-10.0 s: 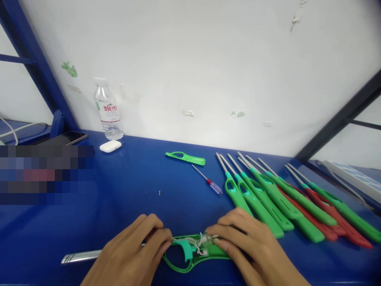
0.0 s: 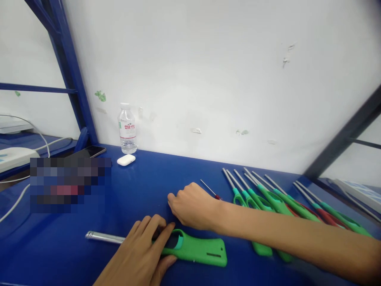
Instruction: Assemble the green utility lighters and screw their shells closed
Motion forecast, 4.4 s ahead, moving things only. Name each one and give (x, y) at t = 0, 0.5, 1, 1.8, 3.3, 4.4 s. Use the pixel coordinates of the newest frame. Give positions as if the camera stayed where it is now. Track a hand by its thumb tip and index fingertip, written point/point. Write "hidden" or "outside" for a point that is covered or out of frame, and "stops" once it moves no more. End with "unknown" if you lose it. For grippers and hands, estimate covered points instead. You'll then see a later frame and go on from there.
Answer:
purple-handled screwdriver: (214, 195) (214, 195) (214, 195) (214, 195) (237, 214) (241, 212)
left hand: (164, 249)/(176, 226) (168, 245)/(178, 224) (170, 245)/(178, 225) stops
right hand: (175, 209)/(177, 209) (218, 217)/(225, 234) (218, 237)/(220, 248) (217, 235)/(221, 250) (234, 200)/(238, 213) (218, 203)/(237, 218)

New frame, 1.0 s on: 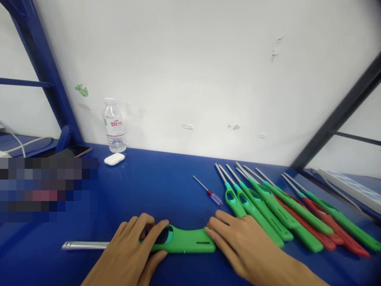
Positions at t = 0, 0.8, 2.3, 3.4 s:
purple-handled screwdriver: (210, 193) (210, 193) (227, 209) (231, 207)
right hand: (209, 232)/(211, 243) (208, 231)/(212, 245) (223, 195)/(227, 208) (208, 199)/(226, 213)

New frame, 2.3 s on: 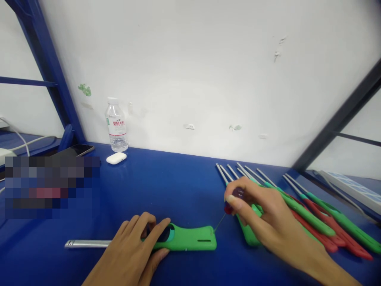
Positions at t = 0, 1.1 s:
right hand: (225, 195)/(228, 207) (210, 198)/(228, 213)

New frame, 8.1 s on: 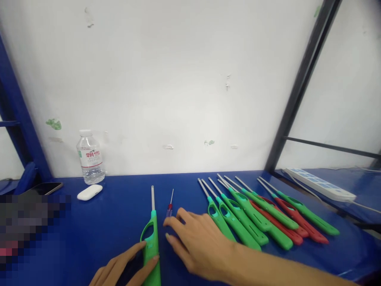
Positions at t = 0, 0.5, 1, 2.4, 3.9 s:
green utility lighter: hidden hidden (196, 226) (145, 230) (145, 230)
purple-handled screwdriver: (170, 208) (183, 194) hidden (316, 206) hidden
right hand: (170, 237)/(166, 227) (177, 206)/(180, 198) (260, 197)/(258, 197) (302, 218)/(307, 214) (281, 185)/(283, 181)

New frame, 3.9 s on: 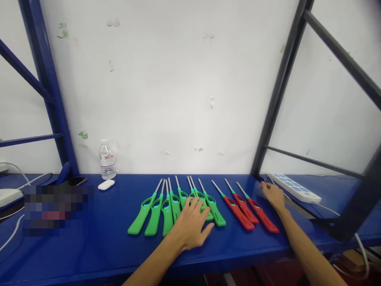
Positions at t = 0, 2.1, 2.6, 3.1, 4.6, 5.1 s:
green utility lighter: (143, 211) (143, 211) (143, 211) (143, 211) (142, 202) (135, 207)

